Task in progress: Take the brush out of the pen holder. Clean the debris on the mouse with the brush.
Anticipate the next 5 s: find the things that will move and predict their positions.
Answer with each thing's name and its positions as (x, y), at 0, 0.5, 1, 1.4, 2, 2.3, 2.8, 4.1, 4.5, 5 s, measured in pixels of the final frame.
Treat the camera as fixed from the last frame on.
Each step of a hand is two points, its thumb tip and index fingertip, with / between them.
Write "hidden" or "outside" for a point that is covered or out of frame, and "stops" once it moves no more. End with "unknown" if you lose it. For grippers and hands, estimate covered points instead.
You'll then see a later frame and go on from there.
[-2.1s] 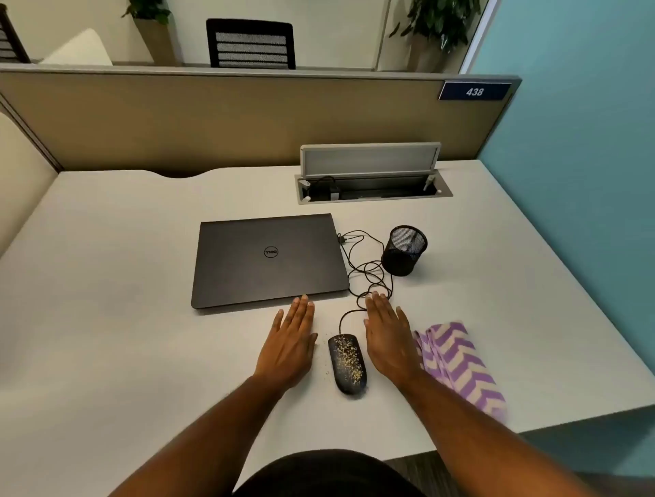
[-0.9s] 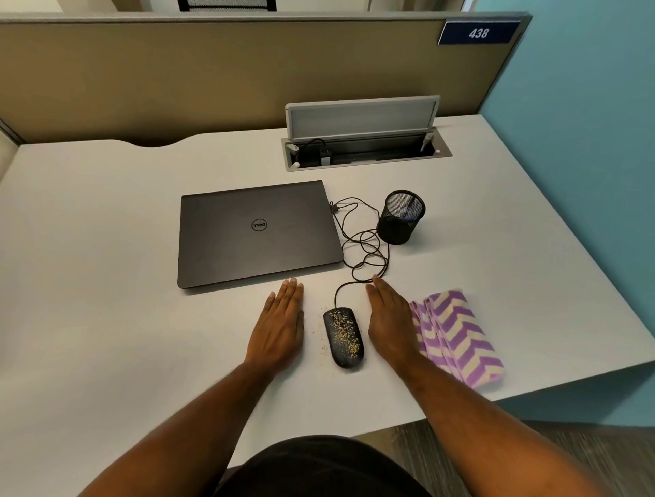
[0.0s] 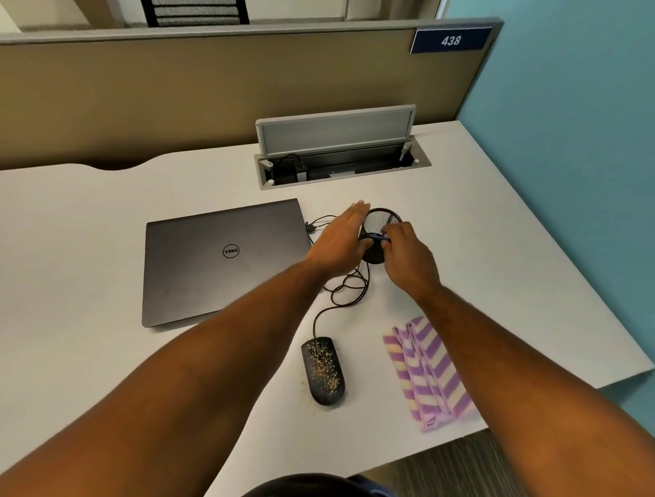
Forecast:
small blue brush: (379, 237) (379, 234) (388, 221) (391, 221) (333, 329) (323, 335) (316, 341) (322, 335) (327, 331) (335, 333)
left hand: (368, 238)/(364, 201) (379, 239)/(376, 199) (377, 238)/(376, 196) (329, 269)/(330, 236) (327, 395)/(291, 324) (333, 403)/(292, 328) (331, 401)/(290, 330) (331, 401)/(297, 330) (333, 399)/(302, 333) (332, 401)/(305, 335)
right hand: (386, 242)/(387, 229) (384, 243)/(382, 237) (397, 229)/(397, 220) (400, 233)/(404, 218) (337, 328)/(337, 322) (326, 334)/(320, 324) (323, 332)/(320, 326) (325, 328)/(322, 322) (331, 323)/(327, 322) (335, 321)/(334, 323)

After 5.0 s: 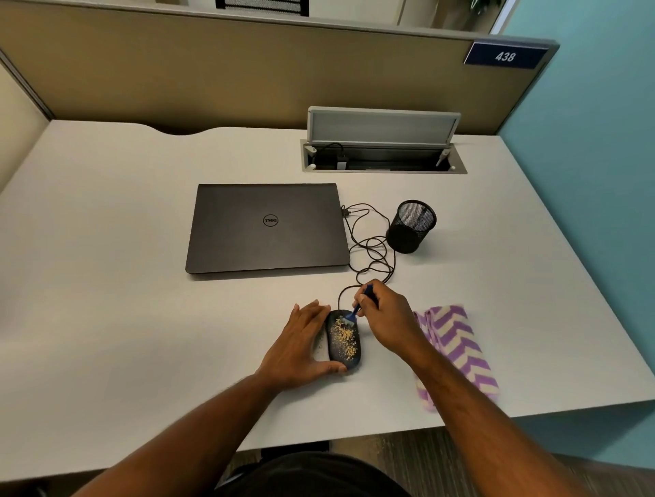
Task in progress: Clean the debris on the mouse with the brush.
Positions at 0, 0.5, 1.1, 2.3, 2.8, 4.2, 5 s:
small blue brush: (359, 304) (369, 303) (361, 306) (355, 301) (357, 305) (367, 326) (374, 332)
right hand: (361, 293)/(359, 296) (372, 296)/(369, 297) (365, 299)/(362, 299) (360, 286)/(360, 289) (361, 289)/(363, 292) (368, 314)/(365, 317) (379, 327)/(373, 329)

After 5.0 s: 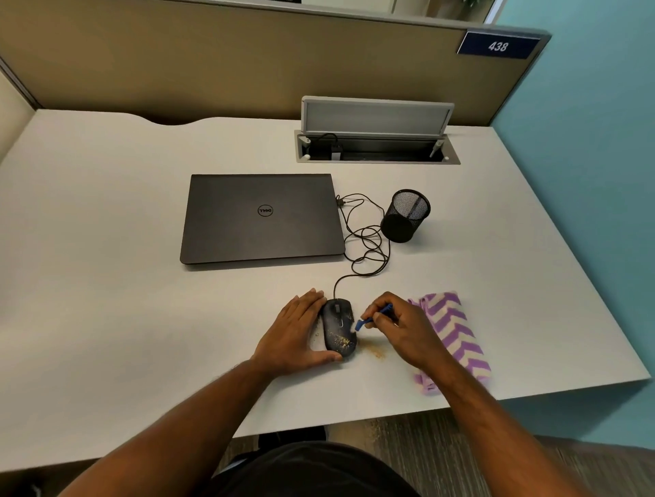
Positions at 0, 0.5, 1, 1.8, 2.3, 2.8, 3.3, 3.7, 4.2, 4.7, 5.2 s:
small blue brush: (369, 319) (365, 335) (343, 329) (363, 304) (359, 295) (362, 315) (350, 327) (367, 289) (341, 297) (338, 302) (345, 288)
right hand: (375, 313)/(369, 315) (371, 330)/(364, 330) (346, 329)/(337, 326) (372, 296)/(367, 297) (365, 288)/(360, 288) (363, 303)/(361, 306) (355, 319)/(349, 321) (373, 282)/(367, 283) (344, 290)/(343, 291) (338, 297)/(336, 297) (345, 274)/(347, 276)

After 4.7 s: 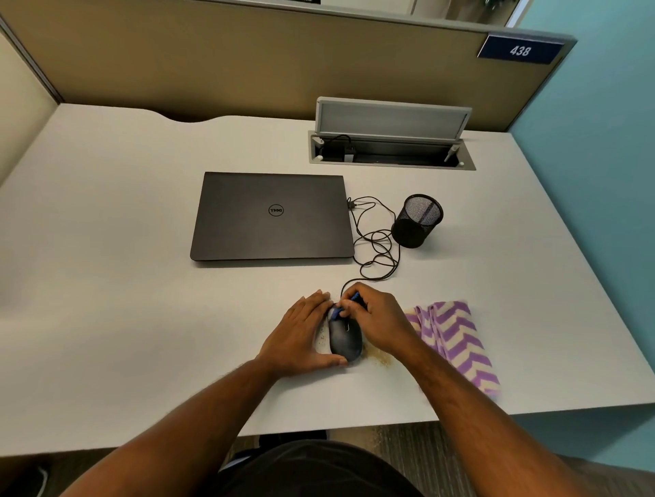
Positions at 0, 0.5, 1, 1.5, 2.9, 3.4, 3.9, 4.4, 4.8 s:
small blue brush: (345, 305) (353, 292) (361, 301) (360, 296) (354, 300) (353, 287) (348, 298) (351, 301) (353, 300)
right hand: (345, 300)/(343, 301) (353, 278)/(355, 280) (365, 281)/(368, 287) (364, 276)/(369, 284) (353, 277)/(357, 289) (353, 270)/(355, 281) (342, 281)/(347, 290) (348, 282)/(353, 294) (351, 282)/(356, 292)

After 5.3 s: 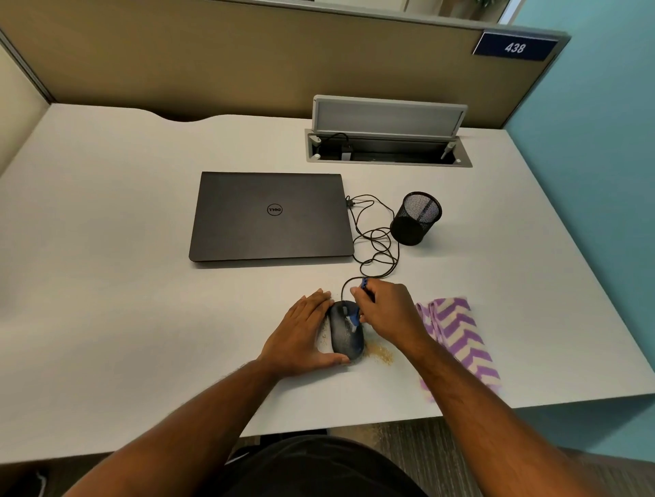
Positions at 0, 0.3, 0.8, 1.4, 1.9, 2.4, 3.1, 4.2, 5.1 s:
small blue brush: (358, 307) (357, 299) (353, 310) (359, 305) (354, 309) (354, 317) (356, 312) (349, 296) (332, 315)
right hand: (354, 287)/(359, 298) (356, 281)/(359, 290) (349, 294)/(354, 302) (357, 284)/(362, 295) (350, 295)/(355, 302) (349, 297)/(356, 305) (351, 297)/(358, 303) (348, 295)/(345, 291) (331, 307)/(328, 304)

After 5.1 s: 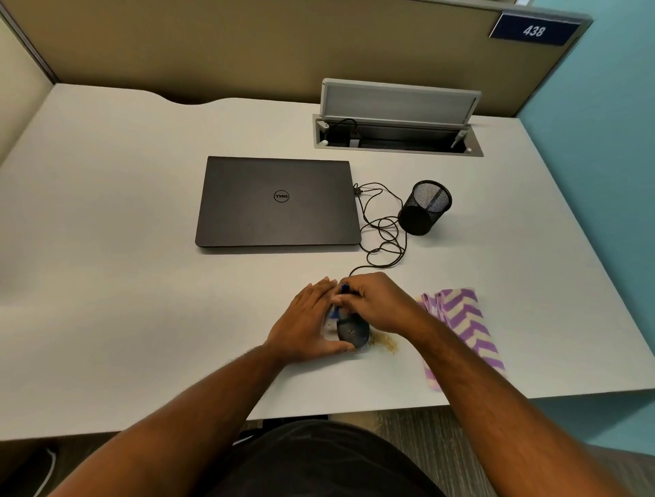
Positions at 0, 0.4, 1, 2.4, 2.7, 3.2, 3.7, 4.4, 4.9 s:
small blue brush: (339, 303) (344, 299) (360, 291) (372, 276) (374, 300) (368, 275) (360, 280) (355, 274) (359, 278)
right hand: (338, 295)/(334, 292) (344, 290)/(341, 290) (361, 279)/(361, 282) (374, 268)/(371, 271) (378, 282)/(373, 289) (370, 268)/(365, 272) (359, 264)/(357, 269) stops

